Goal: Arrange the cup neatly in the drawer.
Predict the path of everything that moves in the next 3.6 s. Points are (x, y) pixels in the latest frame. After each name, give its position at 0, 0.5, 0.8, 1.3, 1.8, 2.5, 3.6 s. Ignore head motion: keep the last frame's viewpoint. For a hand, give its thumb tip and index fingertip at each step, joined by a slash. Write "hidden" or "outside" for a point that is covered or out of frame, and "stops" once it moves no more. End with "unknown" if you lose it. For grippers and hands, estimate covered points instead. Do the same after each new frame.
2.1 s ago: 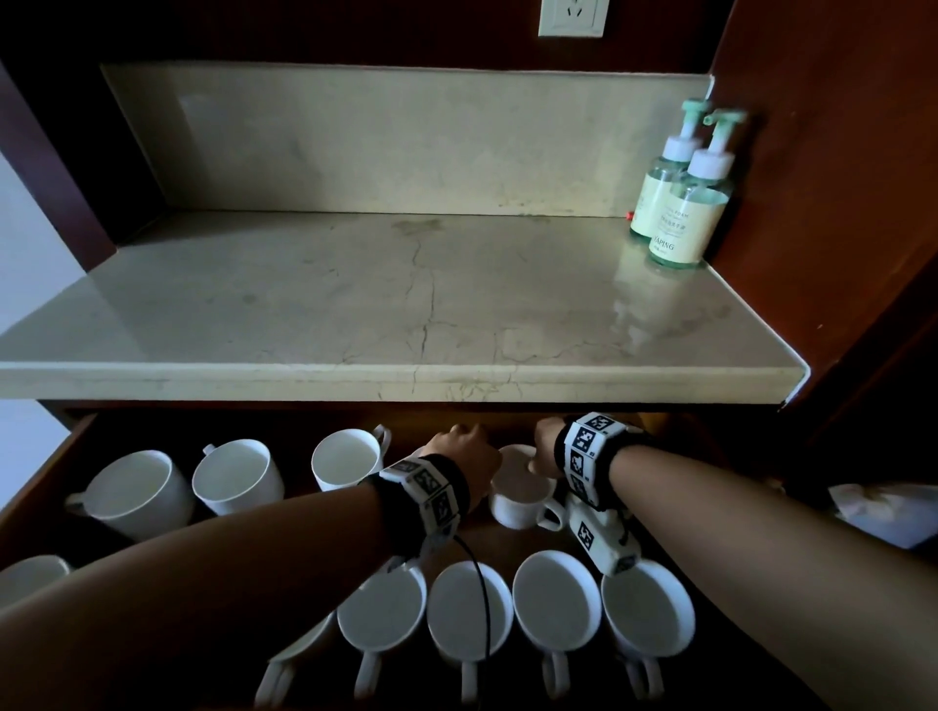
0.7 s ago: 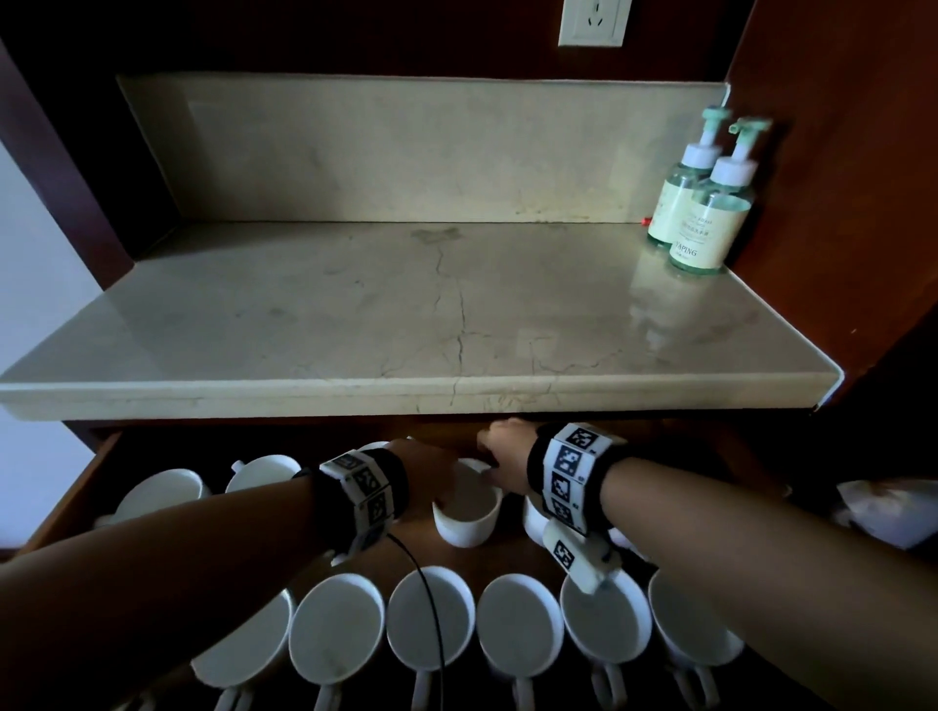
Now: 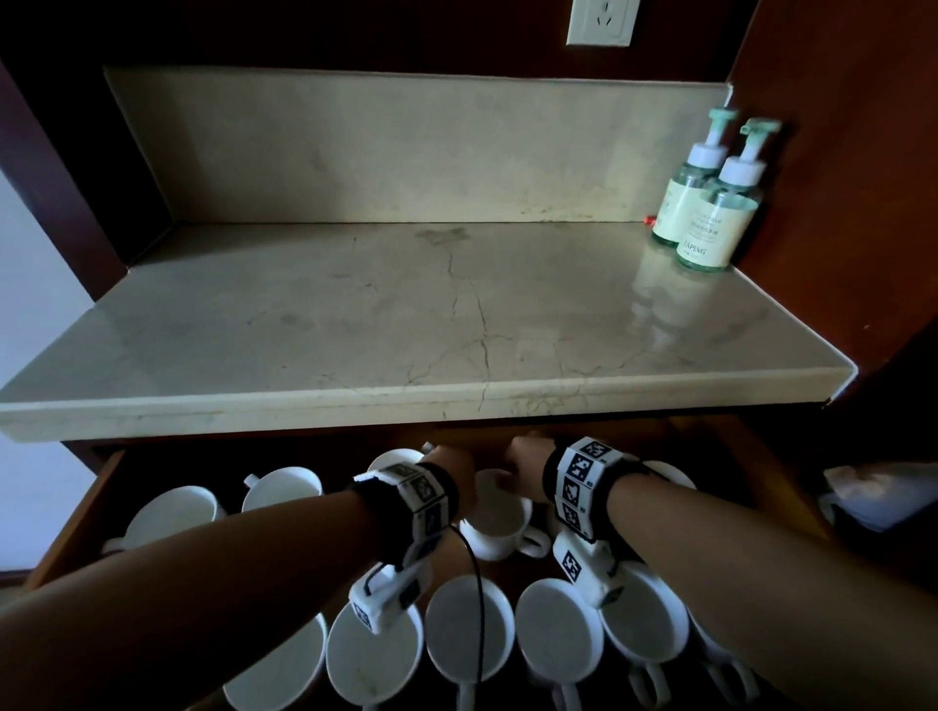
white ceramic cup: (396, 463) (396, 463) (400, 475) (408, 495) (413, 501) (399, 475) (398, 496)
white ceramic cup: (495, 516) (509, 514) (505, 511) (512, 515) (517, 515) (524, 517) hidden
white ceramic cup: (562, 521) (562, 521) (562, 521) (574, 515) (586, 508) (583, 495) (583, 495)
left hand: (458, 491)/(453, 478) (490, 479)/(484, 465) (464, 462)/(449, 467) (396, 482)/(378, 445) (422, 470)/(406, 469) (517, 486)/(512, 477) (372, 495)/(374, 486)
right hand: (500, 482)/(518, 477) (532, 483)/(523, 467) (533, 487)/(541, 490) (516, 478)/(528, 475) (556, 467)/(591, 462) (711, 517)/(738, 523) (416, 488)/(419, 443)

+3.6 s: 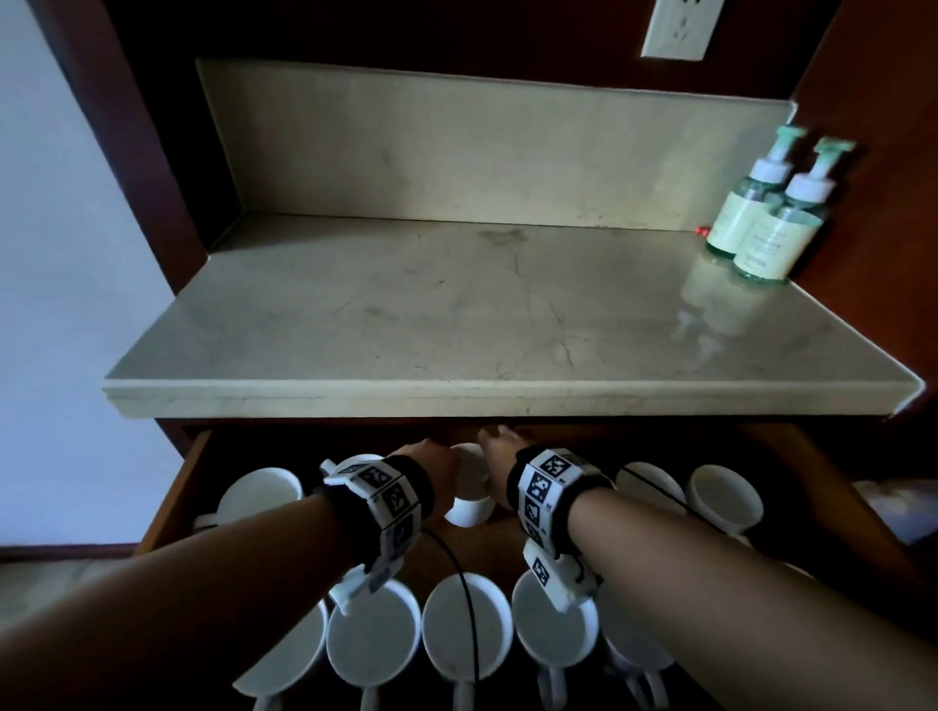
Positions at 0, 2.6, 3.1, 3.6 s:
white ceramic cup: (356, 469) (434, 492) (445, 490) (447, 495)
white ceramic cup: (469, 487) (497, 523) stops
right hand: (486, 480)/(484, 437) (457, 483)/(468, 471) (469, 463)/(468, 455) (467, 477)/(463, 461)

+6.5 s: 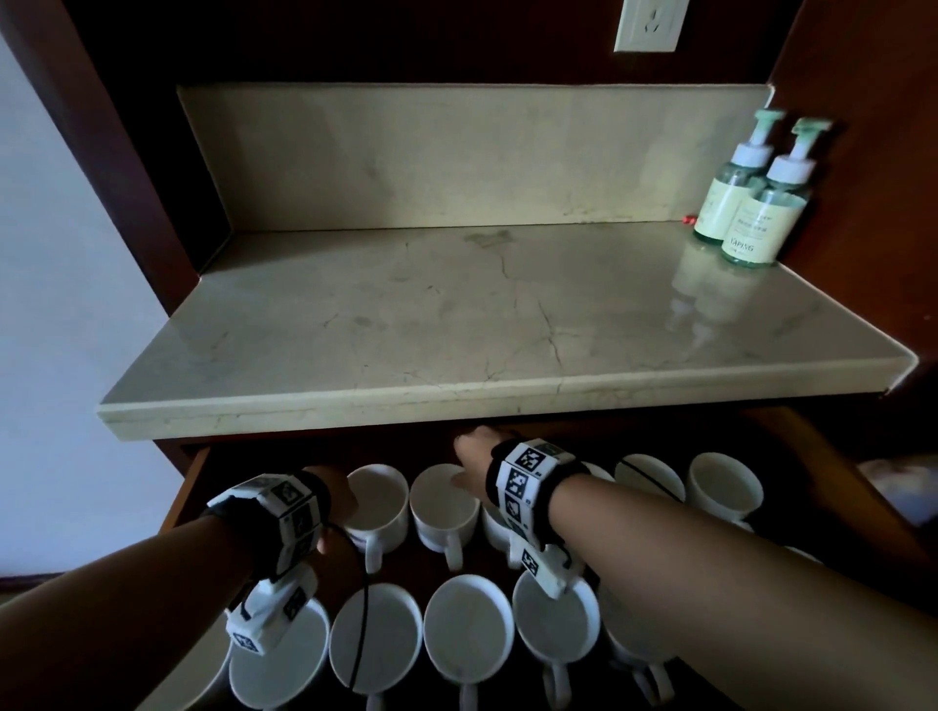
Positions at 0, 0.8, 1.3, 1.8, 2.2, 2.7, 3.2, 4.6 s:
white ceramic cup: (444, 506) (455, 514) (459, 527) (448, 500) stops
white ceramic cup: (500, 528) (500, 528) (500, 528) (500, 528) (522, 523) (520, 513) (517, 501) (517, 501)
white ceramic cup: (596, 474) (596, 474) (596, 474) (596, 474) (596, 474) (588, 504) (579, 498) (579, 498)
white ceramic cup: (649, 479) (642, 494) (633, 496) (633, 496) (637, 496) (640, 496) (652, 488) (652, 488)
left hand: (344, 501)/(335, 502) (468, 479)/(455, 459) (470, 477)/(474, 476) (481, 468)/(485, 470) (564, 475)/(546, 466) (553, 474)/(551, 471) (483, 475)/(459, 470) (370, 585)/(339, 574)
right hand: (460, 470)/(472, 458) (666, 463)/(660, 456) (726, 473)/(730, 460) (708, 458)/(708, 443) (652, 461)/(656, 454) (662, 464)/(660, 456) (666, 463)/(669, 451) (568, 570)/(599, 551)

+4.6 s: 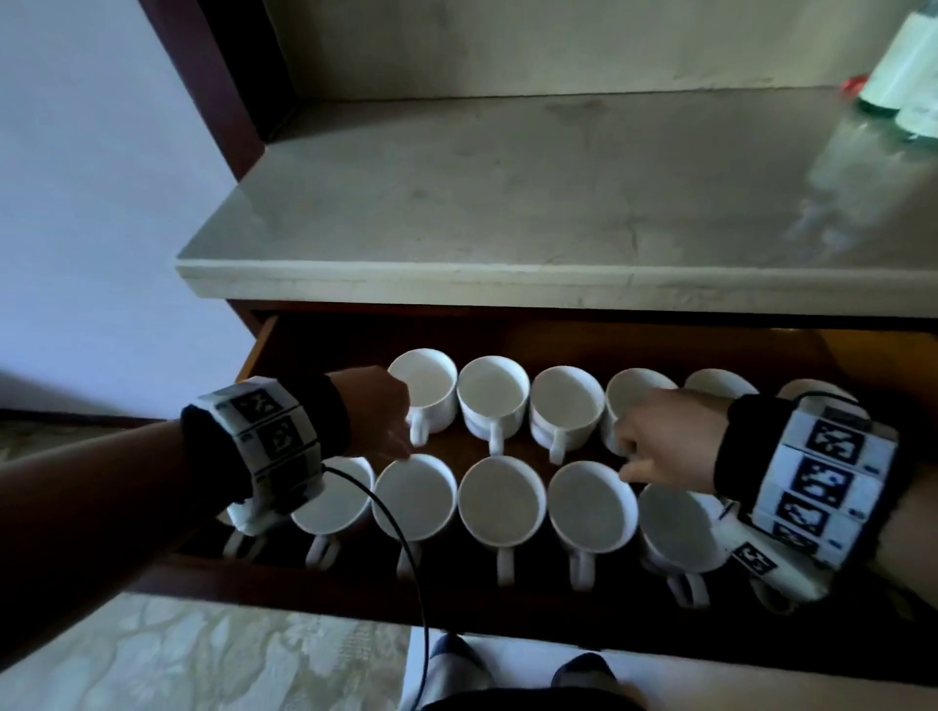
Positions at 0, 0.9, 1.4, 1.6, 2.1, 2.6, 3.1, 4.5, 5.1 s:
white ceramic cup: (815, 393) (815, 393) (815, 393) (815, 393) (815, 393) (815, 393) (810, 426) (821, 415) (821, 415)
left hand: (410, 454)/(384, 440) (444, 446)/(406, 431) (654, 471)/(601, 460) (672, 486)/(626, 472) (669, 485)/(628, 473) (600, 414)/(566, 416) (443, 371)/(411, 391) (440, 404)/(417, 409) (654, 429)/(618, 417)
right hand: (609, 471)/(648, 459) (607, 447)/(637, 448) (773, 492)/(802, 483) (799, 487)/(815, 469) (876, 510)/(921, 502) (867, 442)/(909, 443) (844, 417)/(847, 399) (748, 457)/(766, 455) outside

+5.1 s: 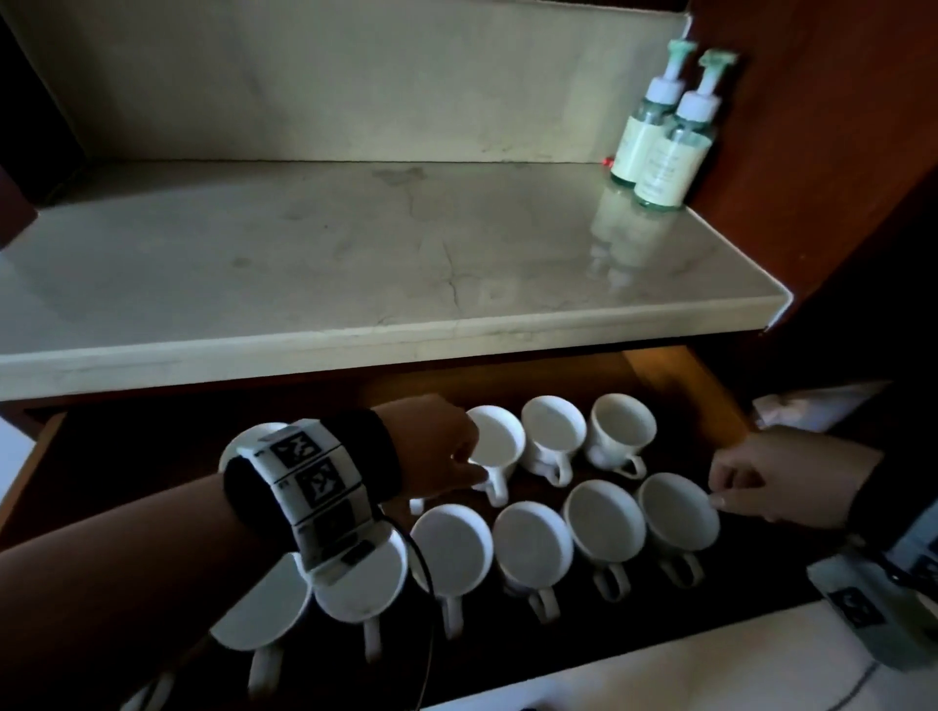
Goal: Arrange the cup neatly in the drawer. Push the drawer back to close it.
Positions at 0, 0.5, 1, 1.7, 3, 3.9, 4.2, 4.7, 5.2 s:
dark wooden drawer: (425, 520) (425, 520) (425, 520) (415, 557) (423, 495) (432, 437) (430, 425) (426, 406) (425, 406)
left hand: (490, 465)/(461, 459) (636, 557)/(597, 539) (528, 655)/(493, 606) outside/(366, 655) (353, 585)/(333, 459) (360, 462)/(321, 347) (358, 448)/(305, 327) (353, 397)/(306, 323) (341, 404)/(323, 318)
right hand: (695, 496)/(710, 502) (707, 655)/(694, 602) (537, 694)/(544, 622) (462, 698)/(482, 614) (449, 559)/(455, 413) (429, 454)/(445, 322) (426, 436)/(453, 318) (427, 402)/(441, 313) (427, 399)/(435, 314)

